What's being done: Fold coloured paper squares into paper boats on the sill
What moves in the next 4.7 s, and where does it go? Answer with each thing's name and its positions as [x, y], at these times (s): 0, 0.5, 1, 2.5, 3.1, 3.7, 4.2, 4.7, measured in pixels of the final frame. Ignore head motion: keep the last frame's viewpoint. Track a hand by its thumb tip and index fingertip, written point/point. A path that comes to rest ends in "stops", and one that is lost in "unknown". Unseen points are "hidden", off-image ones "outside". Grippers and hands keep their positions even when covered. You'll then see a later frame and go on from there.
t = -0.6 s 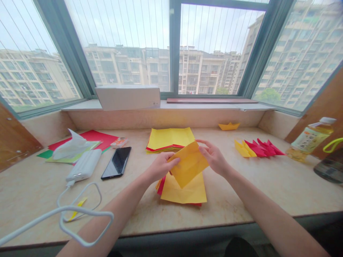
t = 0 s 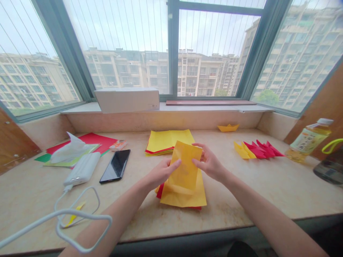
golden-yellow origami paper sheet: [185, 166] [180, 157] [187, 165] [188, 163] [182, 167] [183, 170] [179, 162] [183, 158]
left hand: [184, 162]/[189, 166] [180, 156]/[183, 155] [190, 168]/[194, 171] [169, 147]/[173, 143] [184, 165]/[183, 166] [186, 161]/[190, 162] [179, 153]/[180, 150] [184, 159]/[187, 155]
right hand: [192, 161]/[192, 146] [194, 157]/[190, 148] [189, 163]/[187, 146] [195, 159]/[195, 146] [190, 160]/[189, 155] [188, 165]/[180, 159] [191, 171]/[179, 162] [188, 164]/[184, 165]

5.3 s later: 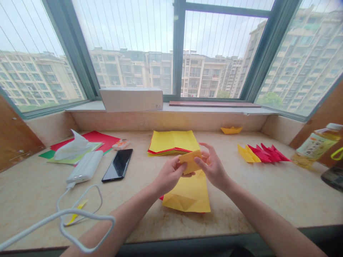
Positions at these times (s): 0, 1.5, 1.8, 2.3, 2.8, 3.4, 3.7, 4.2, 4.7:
golden-yellow origami paper sheet: [190, 161] [190, 167] [188, 163] [188, 163] [190, 158] [194, 165] [192, 175] [183, 174] [183, 175]
left hand: [192, 164]/[194, 159] [191, 165]/[190, 173] [190, 162]/[189, 160] [187, 160]/[183, 158] [186, 159]/[182, 151] [187, 168]/[190, 163] [192, 170]/[191, 166] [191, 169]/[187, 163] [189, 171]/[188, 159]
right hand: [196, 159]/[197, 147] [193, 162]/[191, 164] [194, 158]/[192, 162] [187, 171]/[182, 162] [196, 156]/[191, 148] [199, 152]/[194, 149] [199, 155]/[190, 162] [193, 161]/[190, 153] [195, 159]/[194, 160]

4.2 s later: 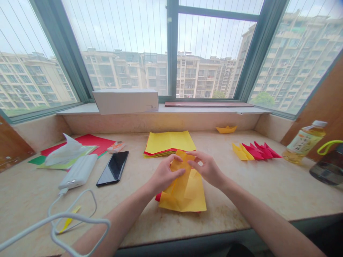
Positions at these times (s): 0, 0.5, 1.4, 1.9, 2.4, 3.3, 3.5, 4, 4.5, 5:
golden-yellow origami paper sheet: [180, 175] [179, 175] [178, 171] [177, 169] [179, 168] [177, 166] [179, 169] [181, 171] [180, 171] [178, 170]
left hand: [187, 170]/[183, 163] [185, 171]/[184, 160] [179, 169]/[185, 162] [177, 167]/[182, 158] [179, 167]/[184, 156] [181, 161]/[178, 157] [183, 164]/[183, 161] [186, 171]/[190, 173] [185, 169]/[187, 166] [183, 164]/[184, 162]
right hand: [189, 162]/[185, 154] [190, 160]/[190, 160] [190, 164]/[186, 162] [192, 162]/[187, 170] [192, 165]/[183, 162] [194, 164]/[186, 159] [193, 160]/[187, 155] [189, 162]/[187, 157] [192, 163]/[186, 163] [196, 168]/[184, 162]

